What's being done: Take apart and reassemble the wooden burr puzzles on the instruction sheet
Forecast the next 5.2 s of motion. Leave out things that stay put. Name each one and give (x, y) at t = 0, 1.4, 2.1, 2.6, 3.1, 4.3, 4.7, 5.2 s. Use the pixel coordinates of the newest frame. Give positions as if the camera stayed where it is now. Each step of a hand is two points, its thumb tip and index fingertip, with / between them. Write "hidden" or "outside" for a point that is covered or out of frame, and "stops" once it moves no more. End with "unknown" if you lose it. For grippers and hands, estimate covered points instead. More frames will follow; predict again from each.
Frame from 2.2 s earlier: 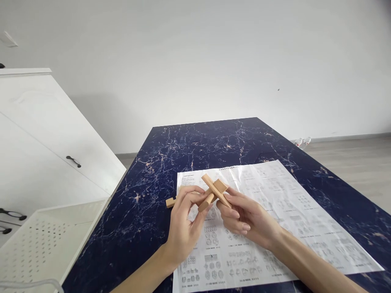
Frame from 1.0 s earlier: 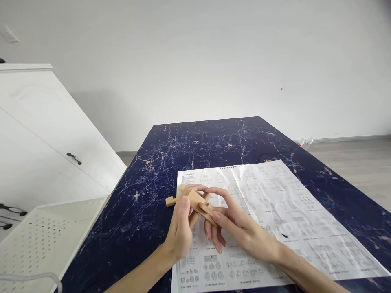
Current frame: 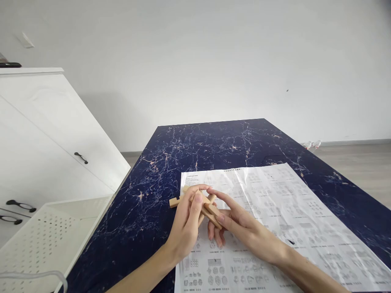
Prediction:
brown flat-slat wooden cross puzzle: (208, 208) (212, 207) (214, 209) (213, 210) (209, 218) (211, 203) (211, 200) (251, 164)
left hand: (200, 193)/(210, 190) (208, 198)/(217, 188) (213, 197)/(222, 195) (210, 196)/(219, 190) (205, 204)/(215, 192) (225, 221)/(218, 197) (224, 218)/(217, 190) (217, 204)/(215, 191)
right hand: (217, 215)/(206, 191) (224, 210)/(209, 192) (220, 212)/(214, 218) (217, 217)/(206, 198) (212, 231)/(208, 200) (215, 218)/(214, 217) (222, 202)/(219, 213) (262, 168)/(261, 170)

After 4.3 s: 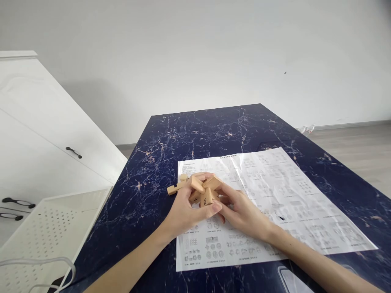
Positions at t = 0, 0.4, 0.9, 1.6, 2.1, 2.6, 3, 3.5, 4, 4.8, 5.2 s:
brown flat-slat wooden cross puzzle: (206, 190) (206, 186) (244, 150) (280, 149) stops
pale notched wooden piece marked 1: (183, 189) (183, 189) (183, 189) (183, 189) (183, 189) (190, 188) (189, 187) (188, 185) (192, 190) (200, 199) (200, 198)
pale notched wooden piece marked 2: (173, 190) (173, 190) (173, 190) (173, 190) (173, 190) (185, 185) (183, 184) (181, 182) (185, 185) (193, 192) (194, 191)
pale notched wooden piece marked 3: (184, 177) (184, 177) (184, 177) (184, 177) (184, 177) (190, 180) (190, 180) (189, 177) (195, 179) (204, 187) (205, 186)
left hand: (219, 205)/(213, 183) (218, 202)/(212, 177) (211, 189)/(210, 178) (218, 202)/(220, 203) (216, 201)/(219, 205) (202, 192)/(192, 172) (201, 192)/(188, 177) (200, 189)/(186, 177) (205, 195)/(192, 178) (215, 204)/(202, 185) (216, 205)/(204, 185)
right hand: (210, 202)/(209, 202) (216, 188)/(214, 198) (255, 153)/(254, 155) (288, 145)/(285, 151) (275, 148)/(271, 153) (230, 174)/(230, 179) (229, 174)/(229, 179) stops

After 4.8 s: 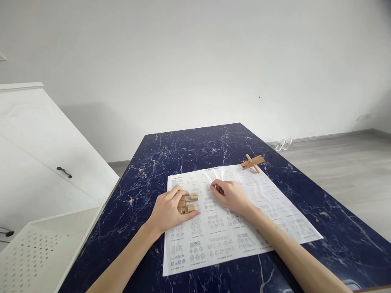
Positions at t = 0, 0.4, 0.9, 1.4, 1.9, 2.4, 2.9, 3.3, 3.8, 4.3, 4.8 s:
pale notched wooden piece marked 2: (181, 203) (183, 202) (187, 201) (180, 202) (180, 202) (174, 192) (170, 188) (166, 197) (172, 192) (177, 192) (176, 194)
left hand: (200, 212)/(189, 196) (201, 213)/(191, 196) (205, 217)/(196, 190) (183, 219)/(184, 195) (175, 208)/(179, 202) (169, 191)/(171, 199) (163, 184)/(170, 190) (164, 185)/(170, 190) (165, 189)/(172, 192) (173, 191)/(179, 189) (174, 195)/(179, 192)
right hand: (213, 186)/(213, 191) (213, 188)/(213, 192) (209, 191)/(207, 193) (198, 198)/(193, 195) (197, 210)/(194, 205) stops

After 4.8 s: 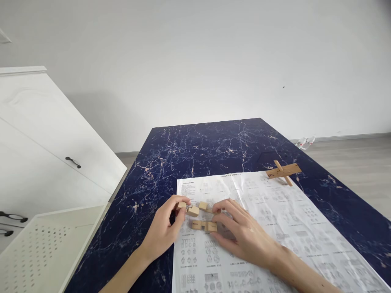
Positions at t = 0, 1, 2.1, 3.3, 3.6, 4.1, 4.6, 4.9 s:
pale notched wooden piece marked 1: (204, 225) (211, 209) (186, 203) (206, 215) (206, 216) (205, 227) (205, 232) (204, 235)
pale notched wooden piece marked 3: (207, 208) hidden (210, 209) (207, 218) (207, 219) (206, 221) (206, 223) (206, 226)
left hand: (187, 208)/(191, 204) (185, 213)/(189, 207) (186, 204)/(196, 208) (208, 230)/(203, 198) (210, 233)/(205, 200) (202, 223)/(206, 207) (201, 223)/(207, 214) (201, 226)/(206, 219)
right hand: (216, 230)/(214, 228) (221, 208)/(218, 207) (219, 213)/(215, 209) (217, 224)/(214, 218) (217, 225)/(214, 217) (216, 228)/(214, 220) (215, 230)/(214, 224) (214, 234)/(214, 229)

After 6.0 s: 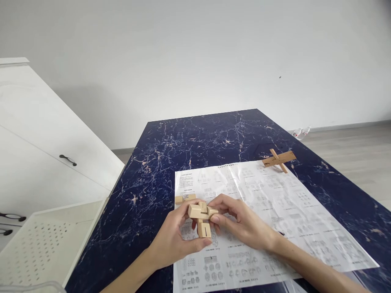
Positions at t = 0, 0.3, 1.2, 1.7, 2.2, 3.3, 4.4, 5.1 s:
pale notched wooden piece marked 1: (203, 224) (203, 222) (204, 221) (205, 228) (203, 232) (205, 229) (205, 232) (203, 232)
pale notched wooden piece marked 3: (203, 212) (203, 212) (203, 212) (204, 217) (202, 220) (204, 215) (204, 221) (203, 221)
left hand: (212, 242)/(208, 209) (211, 238)/(206, 210) (211, 238)/(204, 200) (214, 247)/(207, 204) (199, 222)/(204, 217) (199, 208)/(209, 216) (203, 215)/(208, 218) (200, 213)/(209, 218)
right hand: (211, 215)/(208, 215) (211, 218)/(208, 213) (213, 216)/(212, 216) (211, 217)/(211, 216) (210, 220)/(210, 223) (210, 211)/(219, 229) stops

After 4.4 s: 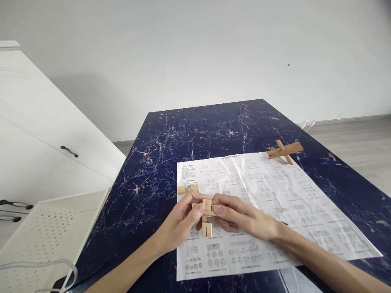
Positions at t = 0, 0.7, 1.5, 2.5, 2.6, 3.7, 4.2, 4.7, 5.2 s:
pale notched wooden piece marked 1: (207, 221) (206, 221) (191, 203) (198, 201) (198, 201) (204, 204) (206, 207) stops
pale notched wooden piece marked 2: (188, 189) (188, 189) hidden (207, 200) stops
pale notched wooden piece marked 3: (206, 210) (206, 210) (189, 194) (198, 195) (197, 194) (199, 196) (201, 198) stops
left hand: (206, 204)/(210, 208) (203, 203)/(211, 208) (189, 210)/(197, 189) (202, 209)/(207, 190) (202, 208)/(206, 190) (208, 212)/(203, 185) (209, 215)/(206, 187) (211, 218)/(209, 189) (211, 221)/(209, 189)
right hand: (214, 207)/(220, 221) (213, 207)/(221, 221) (219, 193)/(223, 219) (214, 203)/(209, 196) (213, 203)/(210, 198) (219, 200)/(210, 197) (219, 203)/(209, 198) (217, 208)/(207, 204) (223, 201)/(217, 192)

